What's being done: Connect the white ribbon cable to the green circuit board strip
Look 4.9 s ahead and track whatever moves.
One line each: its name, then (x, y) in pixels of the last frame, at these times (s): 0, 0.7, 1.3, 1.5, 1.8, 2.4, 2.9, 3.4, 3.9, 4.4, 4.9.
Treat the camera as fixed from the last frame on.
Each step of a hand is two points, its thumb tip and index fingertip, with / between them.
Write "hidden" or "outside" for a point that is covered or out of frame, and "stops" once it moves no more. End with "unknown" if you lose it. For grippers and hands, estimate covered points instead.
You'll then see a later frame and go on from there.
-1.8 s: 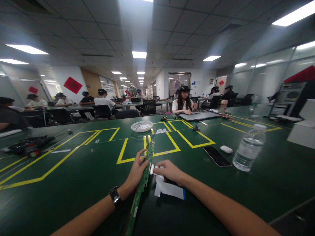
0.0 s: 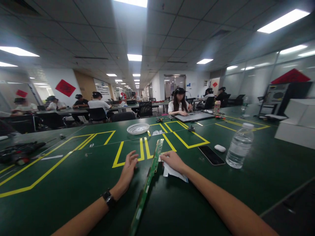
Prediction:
green circuit board strip: (150, 176) (162, 160) (154, 145) (154, 144) (153, 148) (147, 173) (146, 177) stops
white ribbon cable: (173, 172) (185, 166) (184, 165) (184, 165) (184, 165) (184, 165) (175, 168) (172, 166) (173, 171) (170, 175) (171, 176)
left hand: (136, 158)/(135, 152) (133, 158)/(134, 155) (140, 163)/(143, 158) (143, 168)/(148, 161) (145, 168)/(147, 171) (142, 165)/(146, 173) (146, 171)/(151, 170) (147, 174)/(153, 168) (152, 175)/(154, 165) (151, 180)/(155, 161) (147, 178)/(154, 166)
right hand: (161, 156)/(163, 163) (177, 152)/(176, 152) (177, 152)/(172, 146) (177, 152)/(172, 147) (177, 153)/(172, 148) (176, 152)/(178, 148) (169, 156)/(171, 156) (172, 162)/(170, 158) (169, 162)/(168, 158) (162, 165)/(162, 160) (156, 163)/(159, 159)

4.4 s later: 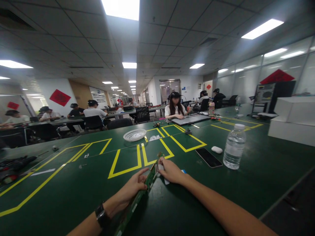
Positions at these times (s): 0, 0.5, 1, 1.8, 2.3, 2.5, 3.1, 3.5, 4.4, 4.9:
green circuit board strip: (144, 187) (142, 188) (139, 190) (139, 190) (139, 190) (140, 190) (141, 191) (147, 182) (158, 167) (156, 175)
white ribbon cable: (168, 181) (168, 183) (166, 192) (164, 196) (164, 197) (164, 198) (166, 198) (167, 197) (181, 169) (181, 172)
left hand: (148, 189)/(152, 168) (144, 187)/(151, 173) (146, 171)/(145, 174) (146, 173)/(146, 175) (147, 173)/(146, 175) (146, 173)/(146, 175) (145, 175)/(148, 175) unknown
right hand: (160, 171)/(159, 166) (153, 170)/(156, 165) (149, 172)/(152, 175) (149, 175)/(152, 179) (149, 175)/(152, 180) (149, 176)/(152, 180) (150, 177)/(153, 182) (149, 177)/(154, 182) (175, 154)/(175, 155) (172, 159)/(171, 159)

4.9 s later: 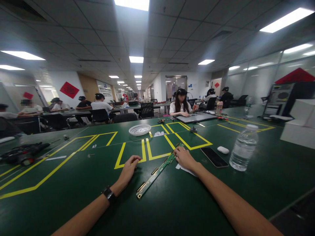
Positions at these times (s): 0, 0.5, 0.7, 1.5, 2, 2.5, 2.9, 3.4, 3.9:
green circuit board strip: (160, 170) (153, 150) (151, 148) (149, 173) (146, 179) (145, 180) (148, 178) (149, 175) (152, 176)
white ribbon cable: (186, 169) (186, 169) (186, 169) (182, 167) (181, 170) (176, 177) (174, 180) (173, 179) (171, 177)
left hand: (139, 159)/(141, 159) (142, 161)/(144, 161) (146, 168)/(150, 163) (151, 171)/(155, 169) (152, 176)/(154, 166) (149, 169)/(151, 161) (155, 177)/(158, 168) (153, 169)/(153, 159) (155, 169)/(153, 159)
right hand: (177, 156)/(175, 156) (176, 157)/(170, 150) (176, 157)/(170, 152) (178, 155)/(178, 150) (174, 158)/(173, 157) (165, 164)/(164, 162) (164, 167)/(163, 165) (163, 165)/(162, 163) (159, 162)/(160, 160)

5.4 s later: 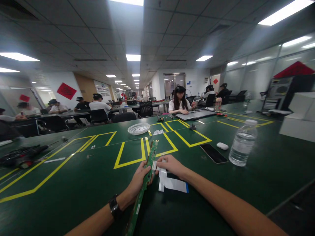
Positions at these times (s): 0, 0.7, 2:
green circuit board strip: (146, 178) (148, 179) (158, 166)
white ribbon cable: (171, 184) (173, 184) (182, 168)
right hand: (156, 164)/(157, 167) (157, 166)/(159, 168) (173, 154)/(171, 153)

